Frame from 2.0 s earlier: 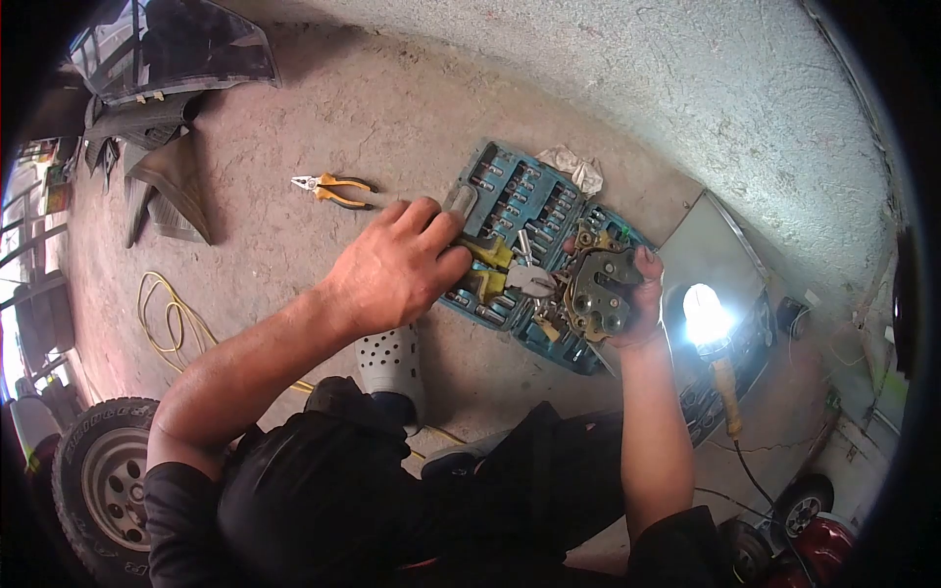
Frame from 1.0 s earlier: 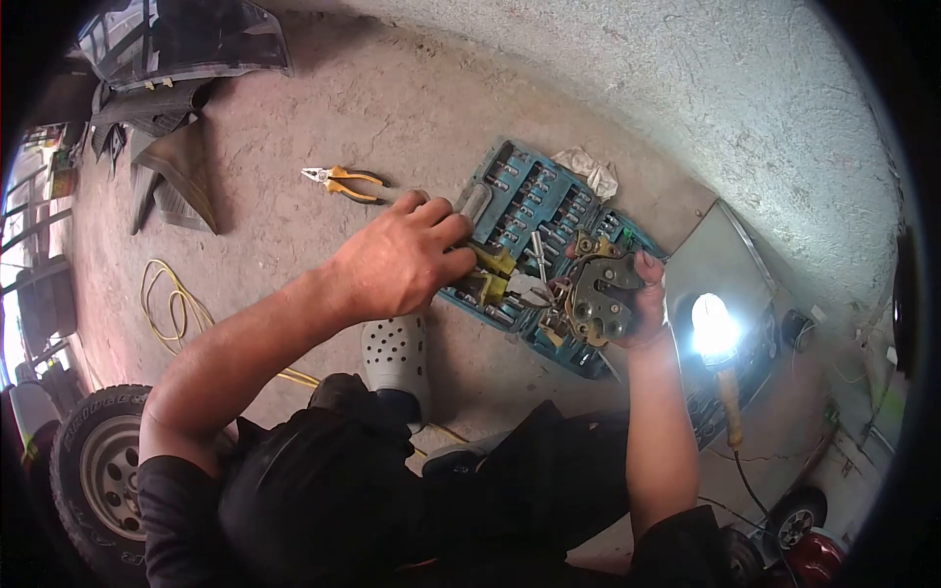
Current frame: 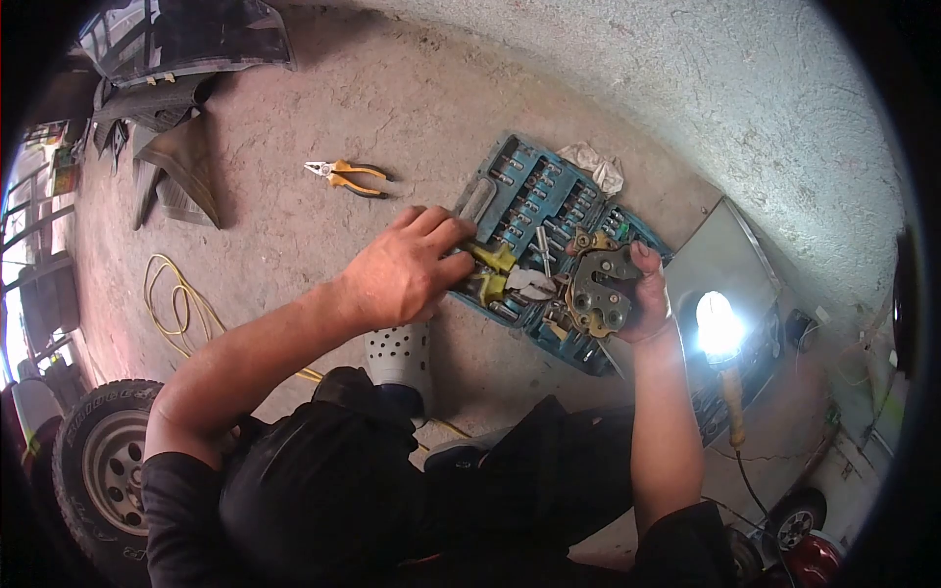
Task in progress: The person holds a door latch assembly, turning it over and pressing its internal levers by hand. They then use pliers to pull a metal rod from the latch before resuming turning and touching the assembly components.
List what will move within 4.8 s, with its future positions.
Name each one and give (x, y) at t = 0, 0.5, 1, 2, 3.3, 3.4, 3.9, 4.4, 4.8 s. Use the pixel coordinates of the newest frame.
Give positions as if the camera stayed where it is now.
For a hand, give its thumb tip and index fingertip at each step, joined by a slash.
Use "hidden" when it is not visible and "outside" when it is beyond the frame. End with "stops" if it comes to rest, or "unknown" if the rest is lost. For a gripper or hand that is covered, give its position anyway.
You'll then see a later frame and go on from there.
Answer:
metal door latch assembly: (598, 288) (580, 288) (589, 288) (590, 285) (571, 299) (574, 288) (558, 291) (591, 290) (569, 295)
green-handled cutting pliers: (488, 272) (486, 278) (474, 266) (467, 292) (471, 295) (463, 295) (463, 299) (362, 229) (359, 240)
left hand: (439, 282)/(459, 265) (448, 276)/(448, 265) (439, 260)/(447, 253) (426, 318)/(451, 290) (450, 315)/(447, 286) (463, 325)/(447, 299) (451, 327)/(446, 290) (369, 247)/(353, 227) (522, 289)/(532, 268)
right hand: (639, 238)/(577, 240) (619, 242)/(569, 242) (623, 239)/(572, 241) (629, 235)/(571, 240) (606, 257)/(566, 254) (611, 249)/(565, 248) (599, 248)/(554, 247) (633, 248)/(576, 243) (616, 251)/(556, 252)

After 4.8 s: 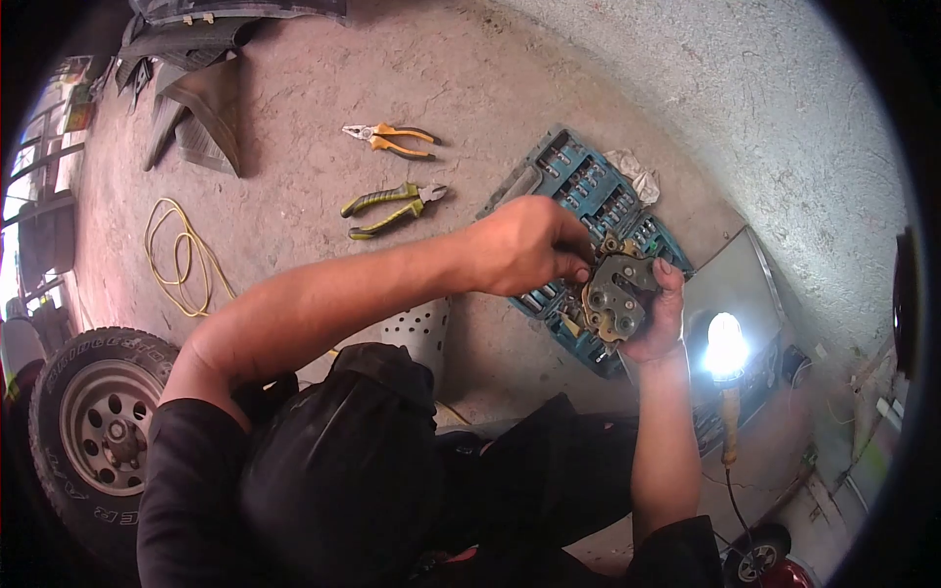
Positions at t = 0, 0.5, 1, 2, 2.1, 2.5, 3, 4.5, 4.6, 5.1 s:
metal door latch assembly: (617, 293) (651, 296) (655, 286) (640, 281) (637, 280) (622, 282) (627, 295) (629, 280) stops
left hand: (579, 279)/(587, 260) (554, 271)/(531, 236) (607, 298)/(591, 290) (596, 294)/(599, 272) (593, 299)/(593, 272) (593, 306)/(588, 252) (607, 306)/(591, 283) (590, 312)/(592, 270) (590, 313)/(594, 270) (588, 314)/(604, 256)
right hand: (664, 258)/(606, 249) (704, 292)/(650, 243) (709, 278)/(656, 242) (711, 262)/(657, 244) (708, 264)/(655, 245) (677, 260)/(632, 268) (678, 257)/(639, 268) (689, 256)/(642, 243) (690, 255)/(641, 242) (692, 244)/(641, 238)

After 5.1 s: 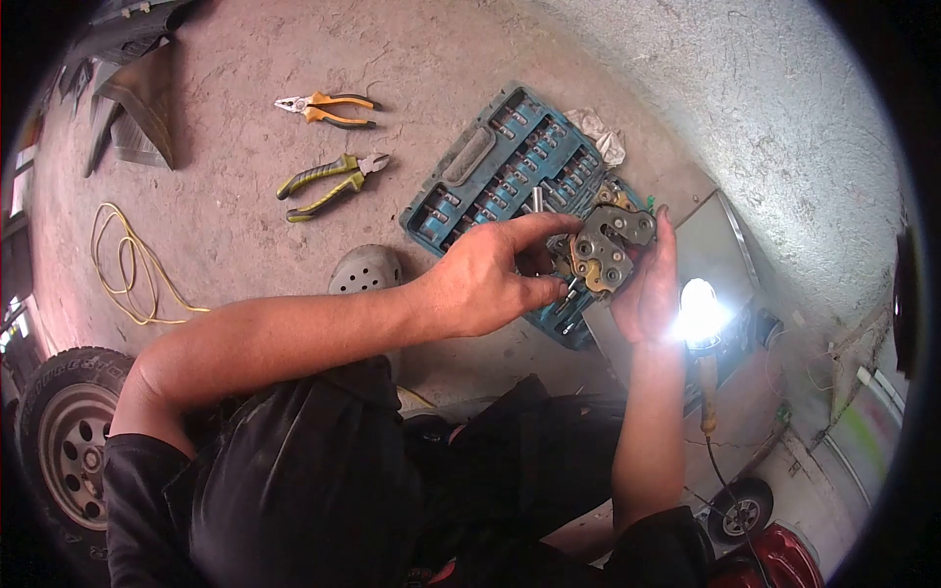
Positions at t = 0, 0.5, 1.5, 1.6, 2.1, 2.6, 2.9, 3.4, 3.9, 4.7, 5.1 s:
metal door latch assembly: (607, 245) (592, 255) (593, 259) (592, 257) (591, 256) (590, 250) (601, 251) (593, 248) (588, 247) (590, 246) (592, 253)
left hand: (556, 292)/(571, 224) (557, 286)/(569, 214) (556, 273)/(570, 219) (553, 274)/(563, 221) (542, 273)/(543, 231) (537, 256)/(542, 235) (543, 252)/(553, 235) (538, 248)/(543, 236) (539, 237)/(543, 234) (539, 243)/(540, 235) (546, 253)/(548, 238)
right hand: (671, 210)/(611, 203) (648, 223)/(594, 221) (652, 239)/(596, 229) (654, 241)/(598, 227) (648, 259)/(612, 220) (630, 279)/(627, 234) (645, 285)/(632, 228) (636, 271)/(624, 222) (665, 236)/(620, 211) (672, 240)/(626, 214) (670, 234)/(630, 221)

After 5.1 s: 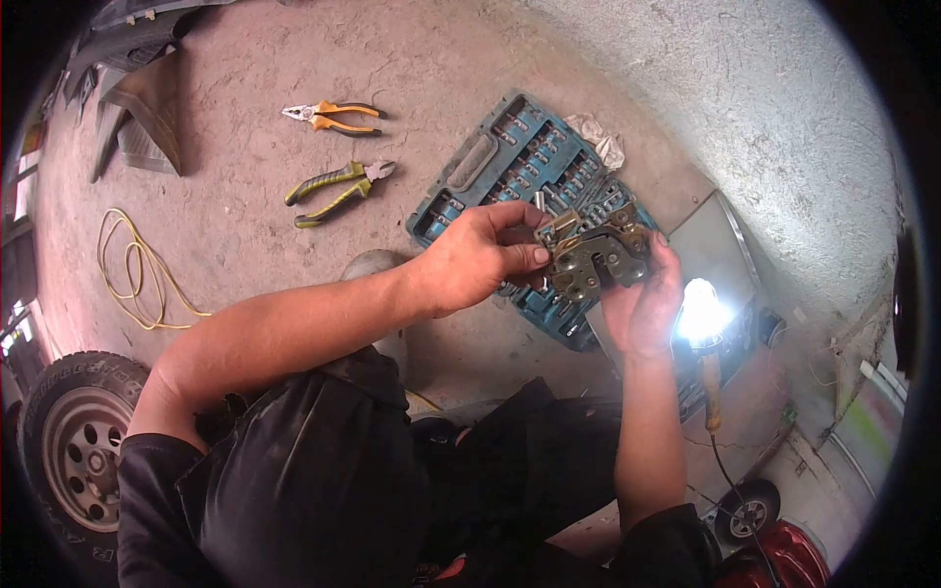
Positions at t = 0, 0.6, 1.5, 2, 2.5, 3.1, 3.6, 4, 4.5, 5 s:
metal door latch assembly: (593, 253) (603, 268) (582, 278) (571, 272) (560, 276) (566, 280) (552, 280) (572, 272) (614, 266) (620, 271)
left hand: (549, 253)/(551, 239) (560, 283)/(563, 248) (535, 278)/(565, 244) (527, 257)/(559, 219) (519, 245)/(553, 216) (534, 239)/(550, 234) (534, 230)/(529, 253) (554, 218)/(549, 240) (580, 321)/(581, 216) (566, 291)/(584, 238)
right hand: (667, 232)/(629, 221) (656, 239)/(622, 232) (552, 330)/(627, 235) (591, 286)/(624, 234) (607, 342)/(642, 214) (622, 238)/(568, 230) (572, 308)/(560, 231) (626, 257)/(569, 228) (678, 287)/(605, 199) (701, 264)/(602, 210)

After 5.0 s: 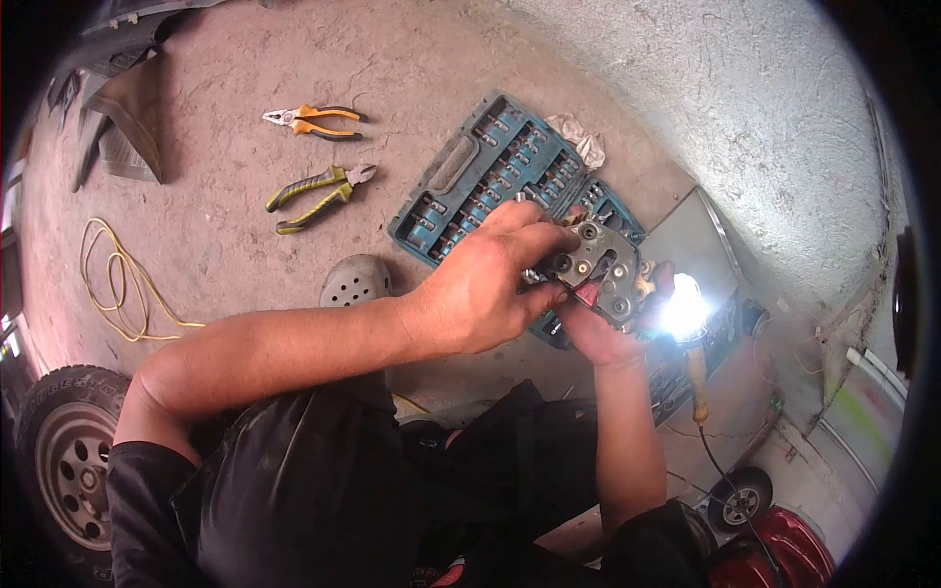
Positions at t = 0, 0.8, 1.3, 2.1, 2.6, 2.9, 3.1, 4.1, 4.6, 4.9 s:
metal door latch assembly: (604, 270) (604, 267) (590, 261) (580, 259) stops
left hand: (551, 292)/(569, 238) (569, 305)/(565, 223) (554, 289)/(553, 225) (539, 286)/(553, 219) (544, 286)/(556, 214) (542, 289)/(557, 217) (542, 291)/(557, 219) (545, 293)/(546, 224) (551, 291)/(541, 235) (549, 293)/(547, 226)
right hand: (685, 261)/(586, 211) (669, 256)/(597, 222) (654, 258)/(580, 223) (637, 256)/(581, 228) (644, 262)/(587, 227) (634, 266)/(590, 233) (632, 263)/(588, 234) (631, 255)/(573, 232) (637, 253)/(567, 228) (648, 253)/(573, 226)

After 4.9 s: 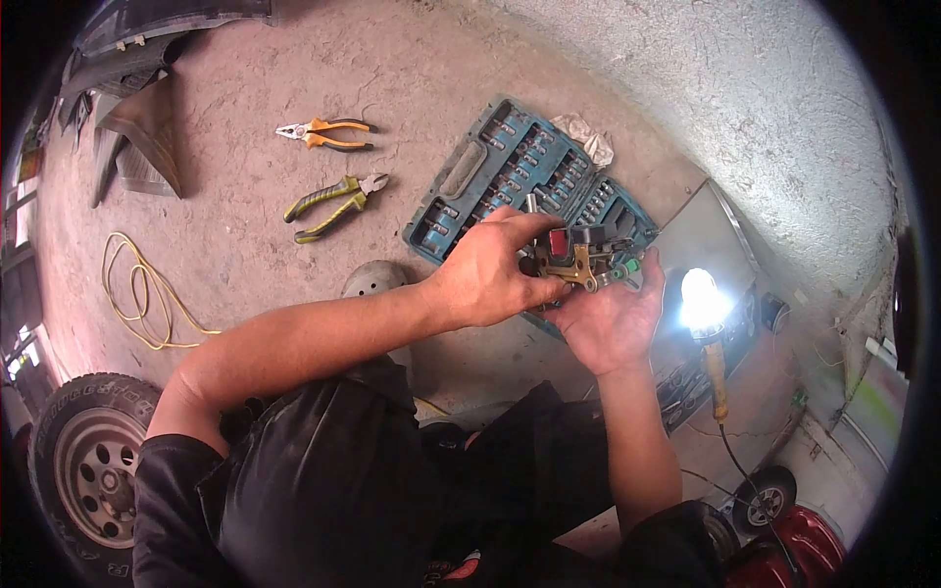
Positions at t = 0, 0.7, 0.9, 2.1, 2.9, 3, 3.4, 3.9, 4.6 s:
metal door latch assembly: (584, 256) (582, 252) (579, 252) (610, 248) (592, 236) (576, 230) (571, 258) (576, 269) (535, 244)
left hand: (556, 290)/(552, 225) (546, 285)/(565, 211) (540, 280)/(568, 207) (564, 292)/(564, 205) (563, 256)/(558, 222) (547, 234)/(551, 222) (552, 246)/(558, 258) (555, 256)/(557, 268) (487, 238)/(530, 252)
right hand: (653, 247)/(577, 224) (638, 260)/(597, 222) (622, 291)/(605, 209) (684, 251)/(606, 203) (656, 245)/(590, 226) (648, 246)/(581, 240) (558, 331)/(644, 211) (563, 315)/(624, 212) (522, 301)/(581, 175)

